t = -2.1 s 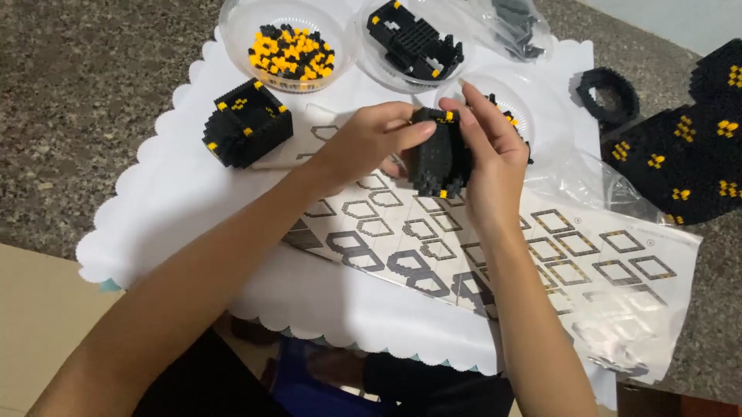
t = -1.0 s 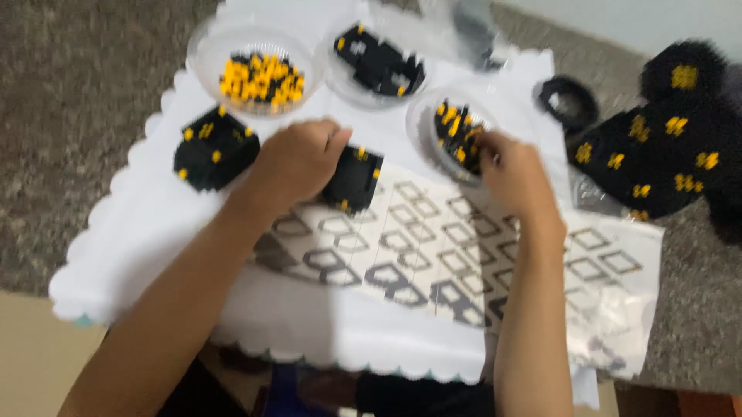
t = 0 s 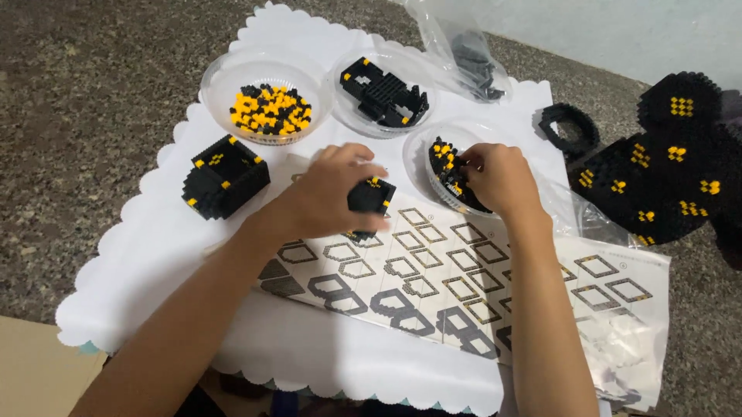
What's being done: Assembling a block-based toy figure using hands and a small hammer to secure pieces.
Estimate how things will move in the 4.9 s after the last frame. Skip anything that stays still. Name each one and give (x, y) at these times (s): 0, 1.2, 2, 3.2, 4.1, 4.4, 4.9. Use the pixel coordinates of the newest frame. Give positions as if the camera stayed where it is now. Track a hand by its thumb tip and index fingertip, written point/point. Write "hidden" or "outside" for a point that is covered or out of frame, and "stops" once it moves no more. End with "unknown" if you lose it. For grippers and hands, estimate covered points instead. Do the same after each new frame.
black and yellow block assembly: (370, 204) (336, 159) stops
left hand: (389, 222)/(384, 176) (393, 175)/(404, 163) (385, 169)/(391, 164) (389, 182)/(394, 170) stops
right hand: (471, 174)/(466, 161) (401, 190)/(391, 174) (406, 177)/(390, 172) (412, 176)/(408, 165) stops

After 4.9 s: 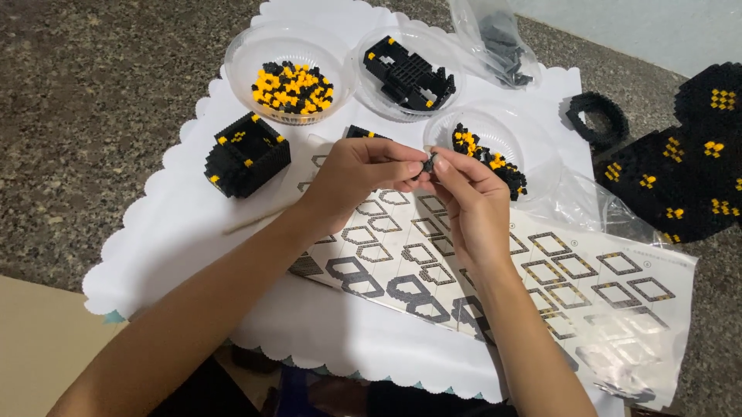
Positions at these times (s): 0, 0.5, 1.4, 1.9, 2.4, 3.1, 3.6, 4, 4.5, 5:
small white toy hammer: (254, 224) (254, 224) (254, 224) (328, 221) (396, 218) (402, 233) (428, 227) (424, 226) (431, 223) (420, 238)
small black brick piece: (428, 166) (429, 166) (402, 198) (390, 224) (390, 221) (391, 228) (392, 225) stops
left hand: (420, 168)/(425, 157) (421, 169)/(426, 158) (382, 176)/(383, 166) (302, 215)/(308, 201) (375, 216)/(380, 206) (377, 218)/(375, 223) (397, 206)/(398, 208) (390, 215)/(394, 211) (393, 218)/(397, 209) (379, 230)/(385, 229)
right hand: (440, 163)/(435, 152) (443, 164)/(434, 154) (412, 186)/(404, 185) (403, 230)/(388, 205) (405, 226)/(394, 204) (408, 226)/(394, 198) (407, 224)/(399, 201) (409, 223)/(397, 195) stops

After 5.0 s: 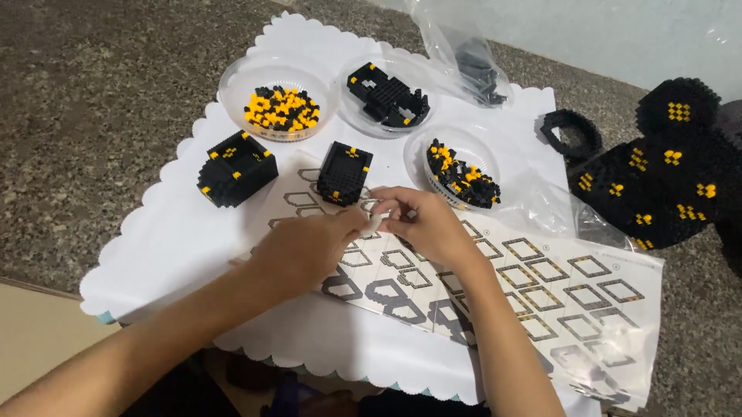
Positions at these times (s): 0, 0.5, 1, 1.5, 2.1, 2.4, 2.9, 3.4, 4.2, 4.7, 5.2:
small white toy hammer: (368, 225) (368, 200) (360, 209) (237, 153) (296, 149) (335, 164) (323, 167) (319, 173) (319, 166) (310, 165) (309, 165)
small black brick piece: (369, 224) (368, 223) (366, 223) (365, 224) (366, 227) (380, 199) (408, 179) (383, 130) (372, 123) (380, 132) (381, 135)
left hand: (352, 231)/(358, 231) (360, 212)/(365, 205) (352, 207)/(352, 213) (246, 152)/(243, 145) (305, 146)/(313, 140) (340, 138)/(337, 128) (406, 190)/(410, 176) (373, 138)/(378, 127) (360, 130)/(370, 121) (370, 141)/(378, 134) (371, 145)/(380, 134)
right hand: (386, 224)/(372, 199) (384, 229)/(374, 205) (386, 225)/(371, 199) (377, 225)/(365, 203) (366, 230)/(362, 218) (381, 208)/(383, 176) (402, 187)/(413, 151) (458, 159)/(453, 153) (465, 185)/(458, 170) (468, 186)/(462, 175) (469, 191)/(461, 183)

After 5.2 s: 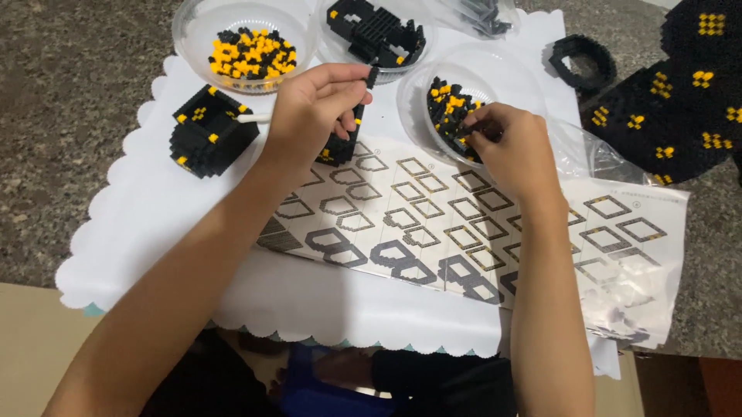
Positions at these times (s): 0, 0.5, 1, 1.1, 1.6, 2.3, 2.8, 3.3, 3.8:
small white toy hammer: (290, 118) (289, 116) (293, 112) (294, 111) (293, 111) (284, 110) (281, 108) (285, 109) (275, 110)
small black brick piece: (372, 76) (373, 76) (368, 66) (368, 66) (370, 67) (389, 90) (400, 98) (396, 102) (407, 98)
left hand: (362, 89)/(371, 75) (362, 89)/(372, 75) (357, 73)/(360, 63) (357, 71)/(360, 61) (361, 75)/(364, 65) (383, 107)/(387, 83) (386, 113)/(394, 98) (391, 128)/(392, 99) (366, 77)/(372, 73)
right hand: (476, 136)/(467, 128) (475, 132)/(473, 109) (488, 114)/(480, 90) (484, 116)/(479, 93) (480, 117)/(480, 95) (421, 118)/(418, 76) (400, 111)/(398, 94) (397, 109)/(398, 103) (402, 104)/(404, 102)

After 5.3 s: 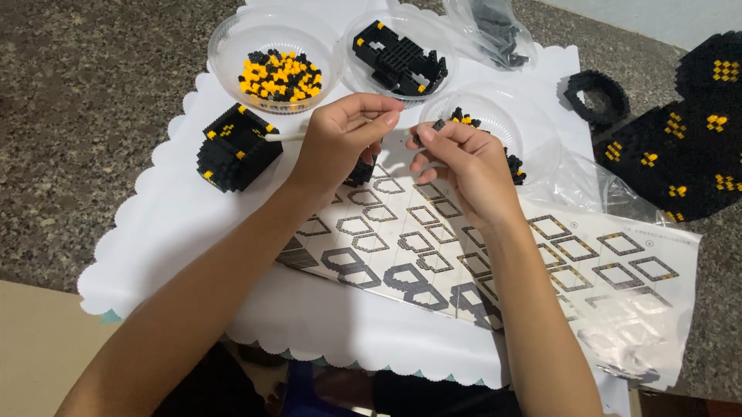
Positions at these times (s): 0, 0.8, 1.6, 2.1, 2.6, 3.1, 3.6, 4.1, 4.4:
small white toy hammer: (306, 137) (311, 135) (312, 136) (313, 136) (353, 135) (393, 170) (407, 168) (407, 176) (395, 174)
small black brick piece: (428, 133) (433, 126) (428, 130) (425, 135) (401, 176) (403, 180) (402, 183) (405, 189) (406, 192)
left hand: (396, 114)/(396, 107) (405, 130)/(407, 120) (407, 137)/(411, 128) (408, 144)/(413, 136) (350, 132)/(351, 127) (382, 159)/(384, 166) (401, 157)/(396, 170) (399, 173)/(392, 186) (386, 177)/(386, 179)
right hand: (424, 130)/(413, 142) (437, 123)/(423, 123) (429, 130)/(420, 127) (423, 133)/(418, 128) (402, 179)/(406, 166) (414, 173)/(411, 153) (415, 171)/(404, 157) (416, 178)/(409, 166) (415, 181)/(406, 173)

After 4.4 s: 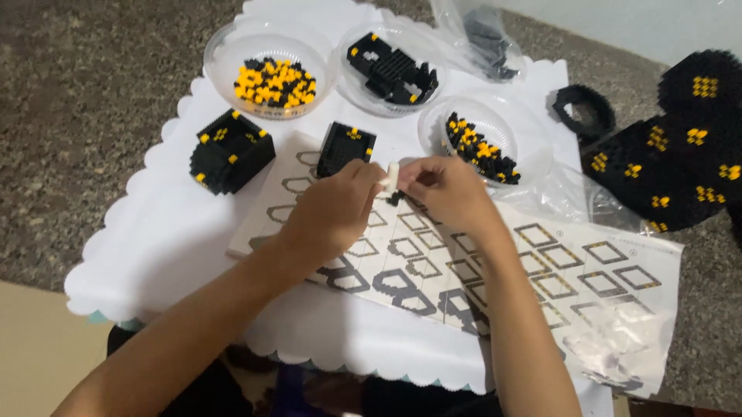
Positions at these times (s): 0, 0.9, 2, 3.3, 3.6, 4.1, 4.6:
left hand: (376, 183)/(377, 185) (374, 182)/(372, 185) (372, 198)/(377, 204) (370, 183)/(372, 193) (378, 180)/(377, 192) (378, 189)/(372, 200) (379, 186)/(372, 190)
right hand: (405, 188)/(397, 180) (395, 203)/(395, 194) (398, 204)/(404, 187) (399, 204)/(404, 188) (404, 206)/(400, 190) stops

